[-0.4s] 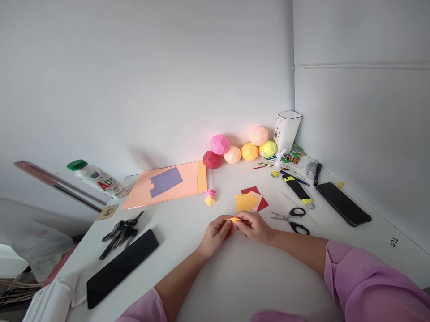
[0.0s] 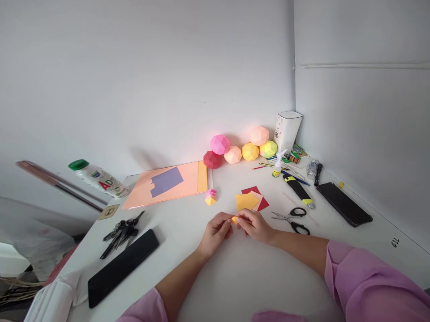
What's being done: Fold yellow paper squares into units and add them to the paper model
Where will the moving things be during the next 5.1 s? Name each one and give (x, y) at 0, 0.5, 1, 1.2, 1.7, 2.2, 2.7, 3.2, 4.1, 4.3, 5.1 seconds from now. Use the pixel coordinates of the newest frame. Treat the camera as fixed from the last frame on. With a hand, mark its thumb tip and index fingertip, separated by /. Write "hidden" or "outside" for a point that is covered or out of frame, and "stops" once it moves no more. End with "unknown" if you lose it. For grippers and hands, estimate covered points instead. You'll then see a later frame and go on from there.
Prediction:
folded yellow paper unit: (234, 219) (234, 219) (234, 219) (229, 215) (211, 204) stops
yellow paper square: (246, 202) (246, 202) (246, 202) (246, 202) (246, 202) (246, 202) (246, 202) (242, 202) (239, 207) (237, 209) (235, 213)
left hand: (231, 220)/(236, 221) (232, 225)/(235, 216) (230, 219)/(229, 223) (222, 214)/(222, 217) (208, 207)/(209, 208) (204, 208)/(206, 205) (207, 213)/(214, 210) (214, 214)/(215, 209) (215, 214)/(216, 209) (215, 214)/(216, 209) (200, 220)/(199, 213)
right hand: (238, 219)/(237, 221) (238, 218)/(239, 221) (238, 218)/(239, 220) (238, 218)/(239, 218) (238, 221)/(237, 222) (237, 222)/(237, 223) (238, 224)/(237, 226) (245, 212)/(243, 206) (245, 214)/(239, 212) (246, 213)/(238, 213) (241, 221)/(233, 221)

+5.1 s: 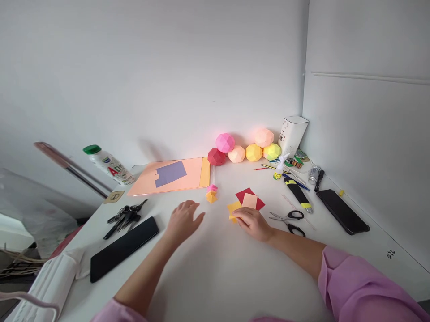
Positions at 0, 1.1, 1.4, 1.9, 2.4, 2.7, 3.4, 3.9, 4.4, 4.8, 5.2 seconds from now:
yellow paper square: (234, 209) (233, 210) (233, 210) (234, 210) (233, 211) (232, 208) (232, 213) (239, 218) (236, 213) (230, 211) (234, 212)
left hand: (200, 214)/(199, 207) (139, 243)/(142, 227) (136, 245)/(140, 225) (132, 247)/(136, 225) (229, 217)/(237, 226) (227, 208)/(240, 218) (230, 211)/(236, 215) (234, 215)/(238, 222) (229, 209)/(228, 214) (229, 209)/(234, 213) (227, 208)/(236, 216)
right hand: (239, 217)/(231, 217) (239, 216)/(233, 215) (239, 216)/(233, 215) (239, 216)/(233, 215) (242, 212)/(235, 210) (241, 213)/(235, 211) (237, 220)/(230, 218) (241, 209)/(239, 207) (245, 207)/(243, 207) (239, 217)/(236, 218) (239, 216)/(239, 220)

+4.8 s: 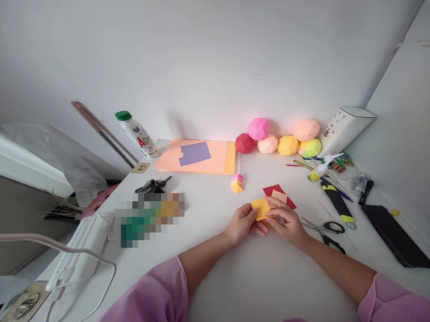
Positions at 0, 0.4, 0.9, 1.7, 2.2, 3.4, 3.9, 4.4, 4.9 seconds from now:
left hand: (262, 208)/(264, 212) (260, 207)/(267, 216) (267, 215)/(265, 219) (267, 215)/(263, 214) (269, 219)/(265, 214) (268, 218)/(266, 218) (269, 220)/(266, 219) (268, 219)/(266, 218) (267, 214)/(263, 218)
right hand: (270, 218)/(267, 218) (270, 216)/(269, 221) (268, 218)/(268, 219) (269, 217)/(267, 208) (268, 215)/(268, 218) stops

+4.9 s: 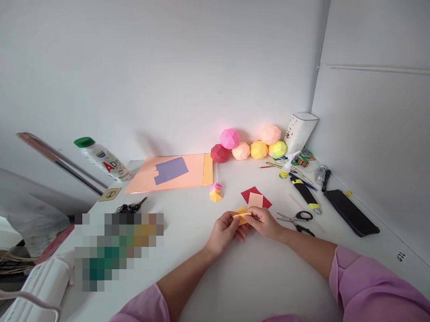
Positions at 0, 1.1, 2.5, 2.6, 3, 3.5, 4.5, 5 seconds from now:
left hand: (242, 215)/(242, 219) (243, 217)/(241, 220) (247, 221)/(244, 222) stops
right hand: (245, 217)/(247, 222) (244, 217)/(249, 222) (245, 216)/(249, 223) (245, 216)/(249, 223) (246, 215)/(249, 222) (245, 216)/(249, 222) (246, 225)/(245, 225) (248, 226)/(246, 224)

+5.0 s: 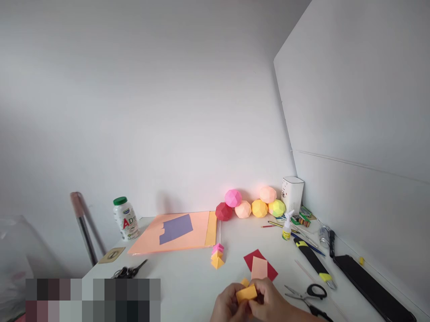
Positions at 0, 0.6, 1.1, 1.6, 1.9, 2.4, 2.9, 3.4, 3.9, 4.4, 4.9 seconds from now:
yellow paper square: (247, 293) (242, 286) (242, 284) (245, 290) (246, 292) (248, 285) (249, 292) (245, 294) (247, 295) (242, 292) (241, 290)
left hand: (249, 296)/(248, 296) (246, 290)/(241, 288) (246, 289)/(243, 288) (251, 297)/(249, 292) (250, 299)/(248, 290) (241, 293)/(243, 288) (243, 285)/(246, 297) (243, 285)/(247, 293) (243, 286)/(247, 293) (247, 294)/(247, 291) (245, 291)/(246, 289)
right hand: (251, 305)/(248, 302) (253, 293)/(252, 298) (254, 281)/(257, 284) (250, 293)/(245, 285) (250, 295)/(245, 287) (251, 286)/(249, 282) (251, 293)/(251, 294) (246, 303)/(249, 298) (243, 309)/(246, 298) (244, 311)/(245, 296) (245, 297)/(244, 295)

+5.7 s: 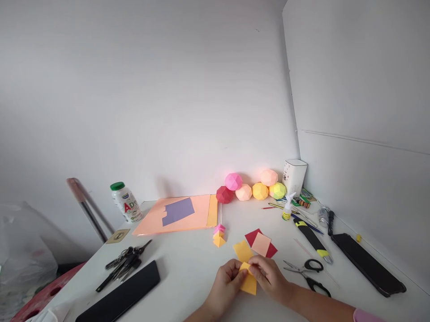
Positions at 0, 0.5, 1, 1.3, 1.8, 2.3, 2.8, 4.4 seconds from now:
yellow paper square: (248, 279) (242, 263) (242, 264) (244, 262) (244, 263) (243, 260) (243, 262) (242, 267)
left hand: (246, 267)/(246, 272) (236, 256)/(240, 265) (238, 258)/(244, 263) (239, 259)/(245, 265) (247, 267)/(246, 268) (246, 265)/(246, 269) (245, 264)/(245, 267) (246, 271)/(247, 278)
right hand: (251, 267)/(249, 268) (248, 280)/(244, 263) (247, 274)/(246, 273) (249, 266)/(247, 270) (250, 266)/(249, 271) (250, 265)/(251, 253) (247, 264)/(250, 273) (246, 269)/(252, 279)

